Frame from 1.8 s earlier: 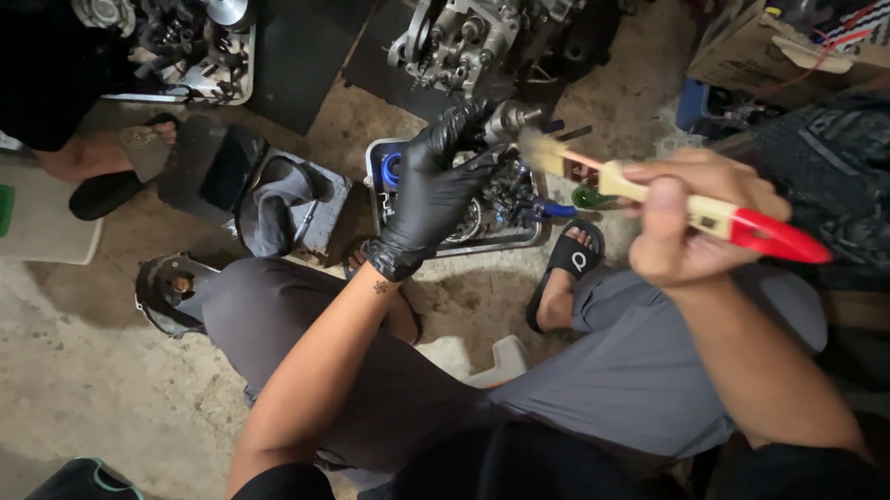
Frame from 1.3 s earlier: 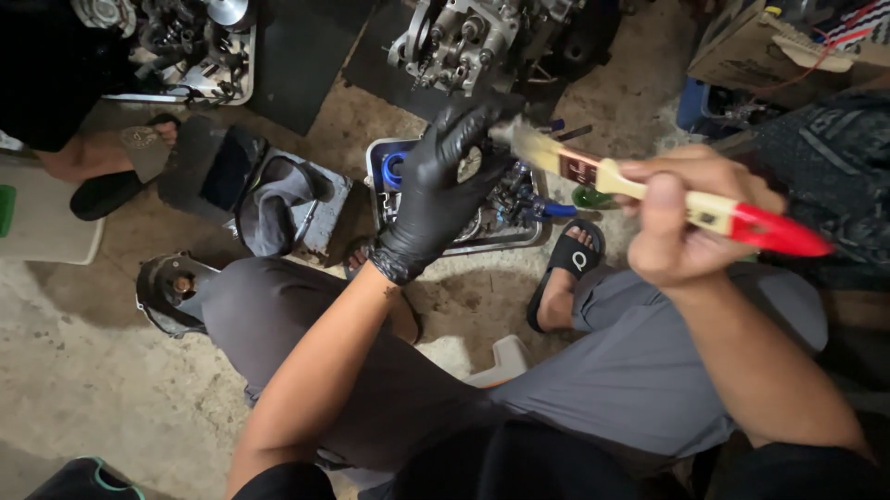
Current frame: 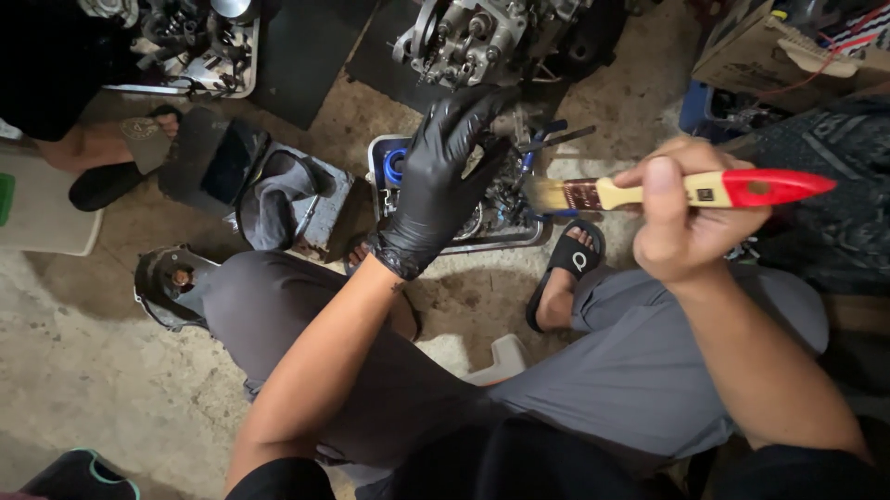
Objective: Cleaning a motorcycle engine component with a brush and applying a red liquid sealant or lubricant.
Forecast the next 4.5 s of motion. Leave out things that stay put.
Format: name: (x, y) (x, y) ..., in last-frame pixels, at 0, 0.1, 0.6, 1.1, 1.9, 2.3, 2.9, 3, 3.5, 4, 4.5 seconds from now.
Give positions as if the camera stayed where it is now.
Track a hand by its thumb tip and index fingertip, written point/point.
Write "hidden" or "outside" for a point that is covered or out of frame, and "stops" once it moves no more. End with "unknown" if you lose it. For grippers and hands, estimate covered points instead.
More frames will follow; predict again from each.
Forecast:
paintbrush with red-tipped handle: (674, 192) (682, 185) (618, 155) (636, 156) (609, 183) (598, 190) (606, 186) (608, 183) (635, 164) (636, 162) (629, 168)
small silver metal engine part: (512, 124) (515, 123) (531, 147) (547, 123) (546, 115) (543, 117) (541, 119) (540, 119) (556, 107) (550, 113) (544, 117)
left hand: (503, 137)/(500, 95) (505, 140)/(498, 96) (524, 156)/(518, 114) (530, 151)/(512, 103) (523, 155)/(509, 124) (512, 150)/(505, 127) (513, 138)/(509, 126) (513, 137)/(508, 127) (515, 143)/(502, 124) (523, 148)/(516, 122) (517, 144)/(509, 129)
right hand: (656, 159)/(632, 179) (665, 151)/(632, 176) (566, 145)/(566, 162) (579, 135)/(576, 143) (568, 140)/(568, 145) (563, 145)/(567, 148) (562, 144)/(562, 153) (562, 143)/(561, 154) (583, 129)/(579, 135) (579, 130)/(573, 142) (576, 133)/(569, 144)

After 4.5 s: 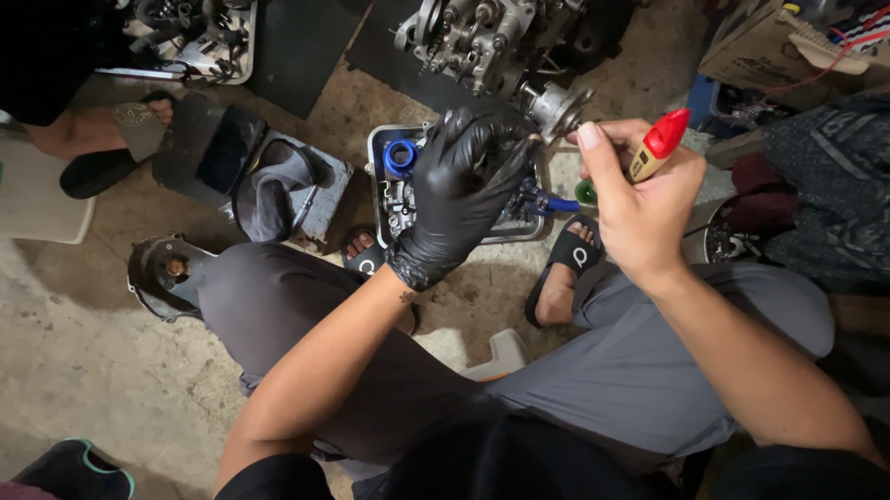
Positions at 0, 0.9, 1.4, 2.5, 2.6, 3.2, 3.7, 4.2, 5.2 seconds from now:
paintbrush with red-tipped handle: (642, 164) (658, 156) (628, 162) (670, 152) (688, 179) (674, 171) (678, 162) (711, 179) (659, 195)
small silver metal engine part: (556, 110) (566, 103) (541, 116) (512, 110) (516, 111) (519, 114) (505, 101) (512, 105) (512, 113)
left hand: (528, 137)/(520, 121) (517, 127)/(521, 110) (543, 143)/(534, 96) (503, 136)/(497, 79) (501, 137)/(499, 81) (521, 137)/(509, 81) (501, 123)/(493, 66) (507, 128)/(486, 69) (506, 133)/(492, 83)
right hand: (589, 127)/(581, 138) (604, 121)/(603, 136) (585, 131)/(574, 143) (682, 136)/(648, 125) (679, 141)/(637, 143) (685, 169)/(651, 142) (686, 171)/(662, 128) (737, 147)/(677, 162) (657, 217)/(658, 167)

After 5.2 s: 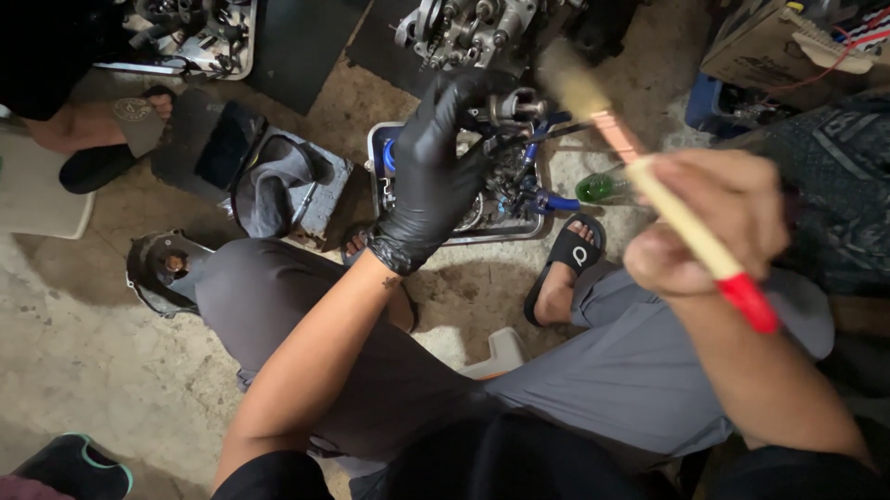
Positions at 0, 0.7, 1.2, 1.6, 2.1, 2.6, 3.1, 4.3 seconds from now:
paintbrush with red-tipped handle: (659, 192) (717, 221) (710, 196) (711, 172) (662, 191) (681, 197) (732, 141) (715, 135)
left hand: (506, 129)/(491, 78) (485, 126)/(490, 81) (490, 116)/(473, 73) (491, 117)/(477, 74) (500, 123)/(504, 91) (482, 123)/(484, 107) (487, 119)/(481, 111) (488, 137)/(487, 75)
right hand: (657, 215)/(659, 164) (731, 197)/(688, 187) (739, 196)/(705, 159) (741, 192)/(720, 144) (681, 173)/(646, 165) (672, 178)/(644, 160) (775, 81)/(707, 140) (725, 108)/(691, 120)

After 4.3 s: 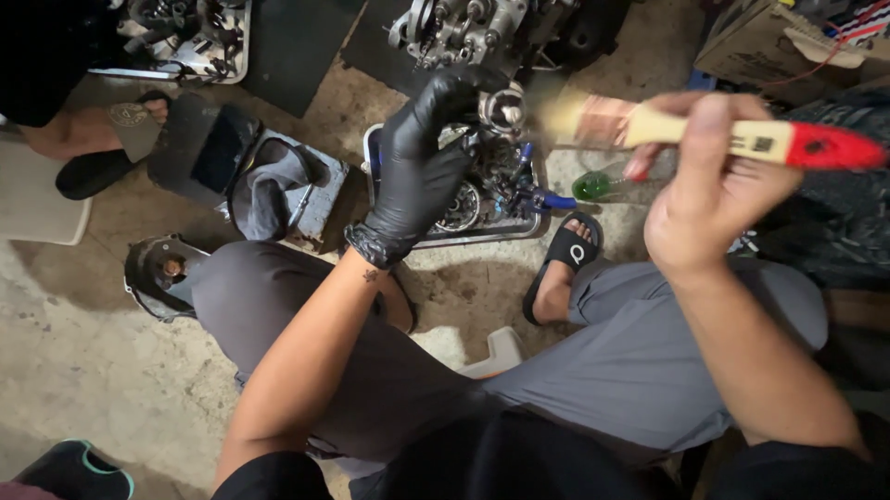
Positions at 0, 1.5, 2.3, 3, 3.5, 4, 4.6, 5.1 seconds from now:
paintbrush with red-tipped handle: (702, 132) (705, 117) (694, 165) (667, 165) (650, 181) (687, 179) (695, 166) (663, 184)
small silver metal engine part: (502, 108) (511, 112) (517, 123) (506, 122) (502, 108) (510, 114) stops
left hand: (480, 138)/(476, 75) (504, 148)/(483, 79) (516, 142)/(497, 102) (513, 141)/(494, 102) (497, 130)/(470, 90) (502, 128)/(483, 95) (498, 131)/(489, 102) (498, 128)/(475, 97)
right hand: (711, 105)/(678, 117) (674, 117)/(693, 88) (653, 146)/(669, 135) (624, 149)/(638, 136) (593, 158)/(602, 150) (634, 156)/(653, 148) (642, 152)/(662, 145) (611, 175)/(621, 164)

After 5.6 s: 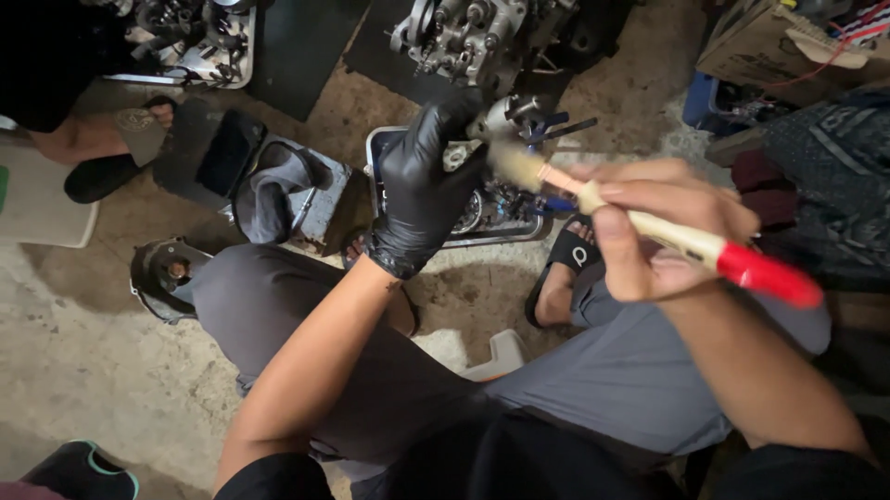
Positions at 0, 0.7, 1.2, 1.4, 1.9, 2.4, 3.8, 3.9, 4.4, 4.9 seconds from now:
paintbrush with red-tipped handle: (642, 222) (605, 221) (654, 179) (624, 184) (652, 174) (640, 165) (675, 116) (709, 87) (691, 110) (647, 123)
small silver metal engine part: (503, 118) (513, 121) (496, 107) (489, 114) (512, 110) (500, 109) (511, 119) (516, 123) (514, 112) (493, 103)
left hand: (493, 135)/(470, 104) (483, 142)/(482, 111) (511, 135)/(475, 110) (513, 146)/(488, 111) (502, 145)/(493, 118) (502, 142)/(481, 97) (491, 149)/(489, 100) (494, 152)/(490, 101) (500, 150)/(486, 115) (461, 135)/(474, 119)
right hand: (598, 201)/(601, 199) (564, 201)/(574, 196) (624, 178)/(650, 153) (589, 185)/(607, 155) (604, 164)/(594, 146) (600, 159)/(597, 136) (658, 103)/(635, 116) (665, 71)/(654, 88) (644, 93)/(633, 102) (620, 113)/(602, 108)

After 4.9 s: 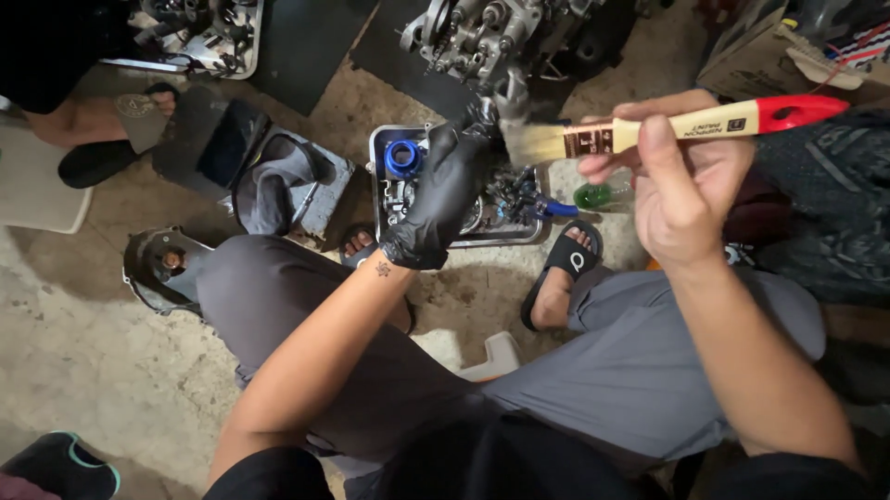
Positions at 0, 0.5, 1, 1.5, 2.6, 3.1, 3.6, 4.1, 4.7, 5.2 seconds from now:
paintbrush with red-tipped handle: (670, 129) (692, 126) (680, 149) (647, 202) (696, 161) (691, 197) (711, 184) (680, 194) (690, 183) (741, 120)
small silver metal engine part: (510, 106) (513, 123) (504, 131) (496, 130) (505, 131) (524, 107) (535, 114) (536, 122) (532, 116) (534, 111)
left hand: (478, 136)/(490, 121) (486, 127)/(511, 123) (485, 152)/(490, 118) (485, 153)/(495, 126) (466, 126)/(484, 108) (499, 119)/(505, 87) (534, 151)/(516, 91) (522, 156)/(513, 105) (543, 157)/(517, 114) (518, 150)/(508, 89)
right hand: (646, 118)/(625, 113) (645, 117)/(634, 118) (635, 136)/(634, 125) (599, 188)/(591, 178) (654, 153)/(636, 163) (647, 170)/(640, 159) (704, 166)/(707, 147) (644, 166)/(651, 144) (648, 167)/(655, 142) (711, 101)/(667, 105)

